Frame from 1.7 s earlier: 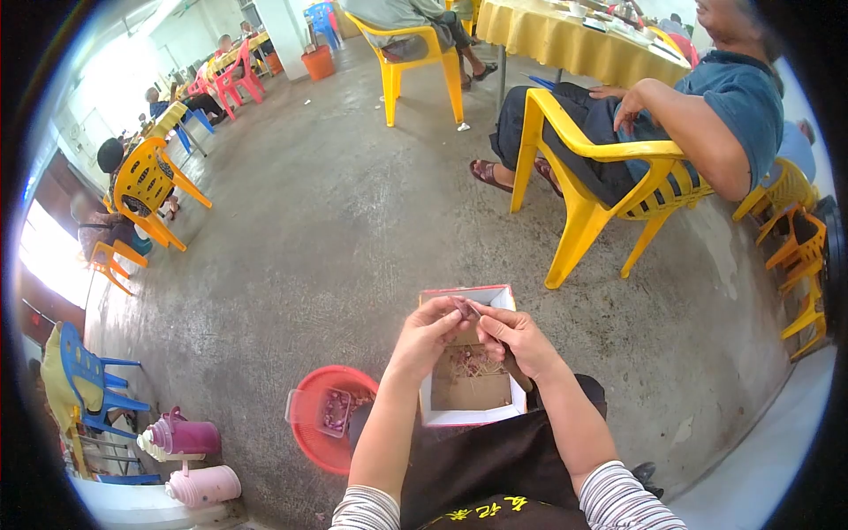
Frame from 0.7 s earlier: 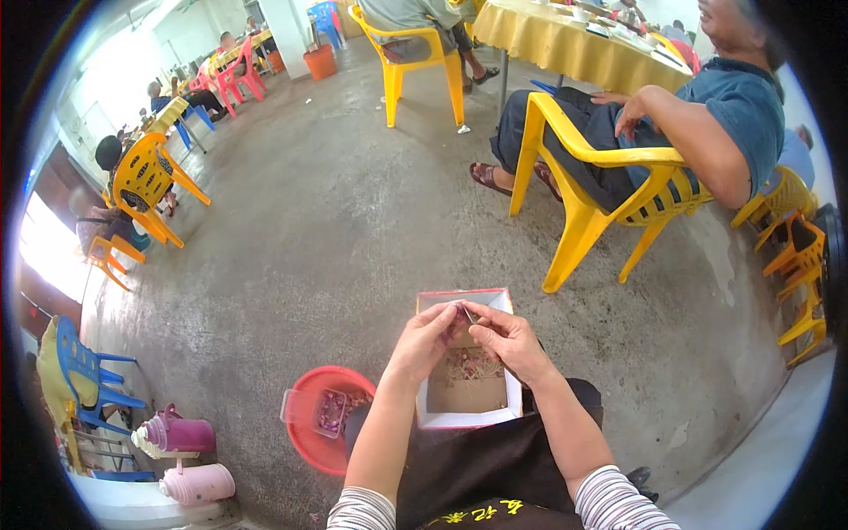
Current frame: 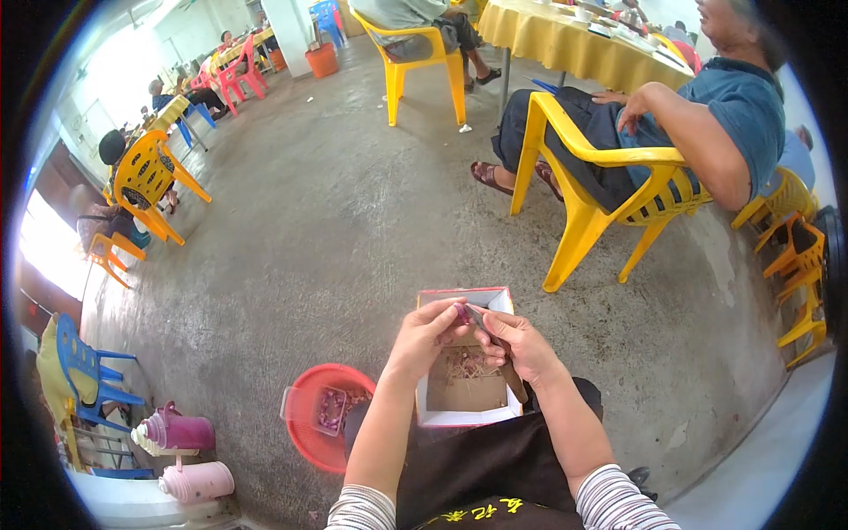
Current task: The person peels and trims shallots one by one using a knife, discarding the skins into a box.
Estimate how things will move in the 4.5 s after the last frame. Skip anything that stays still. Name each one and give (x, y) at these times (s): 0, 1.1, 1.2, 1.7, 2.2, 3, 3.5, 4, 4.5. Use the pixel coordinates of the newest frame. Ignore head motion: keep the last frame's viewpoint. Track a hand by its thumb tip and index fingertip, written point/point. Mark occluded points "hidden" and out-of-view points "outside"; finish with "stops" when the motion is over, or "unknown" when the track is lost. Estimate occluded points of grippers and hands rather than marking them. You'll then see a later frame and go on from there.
small knife with brown handle: (500, 344) (474, 317) (477, 315) hidden hidden (483, 320) (488, 298) (485, 303) (483, 306)
purple shallot: hidden hidden hidden hidden hidden (418, 299) (466, 294) (468, 289) (470, 298)
left hand: (454, 309)/(462, 301) (452, 308)/(456, 304) (457, 311)/(460, 309) (460, 324)/(460, 322) (328, 401)/(332, 404) (426, 308)/(424, 287) (477, 299)/(475, 280) (467, 295)/(467, 284) (467, 301)/(469, 294)
right hand: (488, 317)/(470, 309) (472, 325)/(468, 296) (474, 324)/(470, 299) (520, 278)/(517, 267) (476, 342)/(479, 329) (477, 327)/(471, 302) (488, 305)/(482, 278) (488, 312)/(478, 290) (485, 320)/(475, 291)

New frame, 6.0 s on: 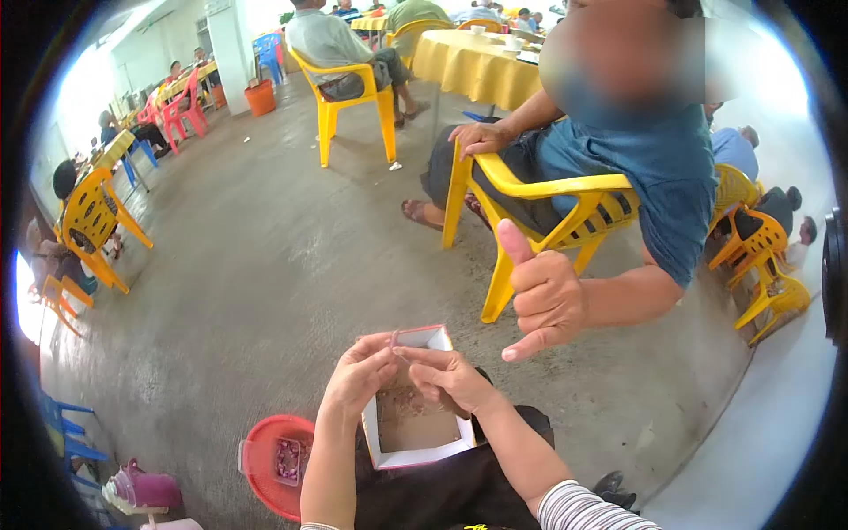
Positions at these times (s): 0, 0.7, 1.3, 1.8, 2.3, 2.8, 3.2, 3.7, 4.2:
small knife with brown handle: (435, 387) (415, 362) (426, 371) (428, 390) (431, 386) (434, 387) (429, 381) (438, 383) (408, 357)
right hand: (415, 370)/(398, 352) (413, 373)/(405, 355) (419, 363)/(402, 340) (410, 368)/(394, 352) (417, 361)/(403, 341) (419, 357)/(407, 338) (413, 362)/(402, 343) (424, 354)/(413, 334) (413, 366)/(405, 343)

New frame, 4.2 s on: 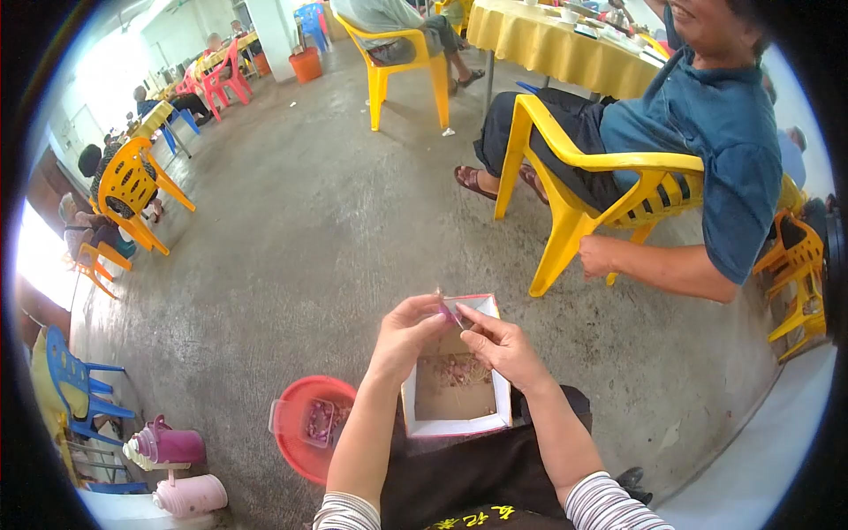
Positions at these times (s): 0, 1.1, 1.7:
left hand: (441, 316)/(441, 302) (446, 324)/(452, 320) (324, 315)/(330, 309)
right hand: (466, 334)/(459, 309) (461, 335)/(455, 314) (473, 336)/(477, 330)

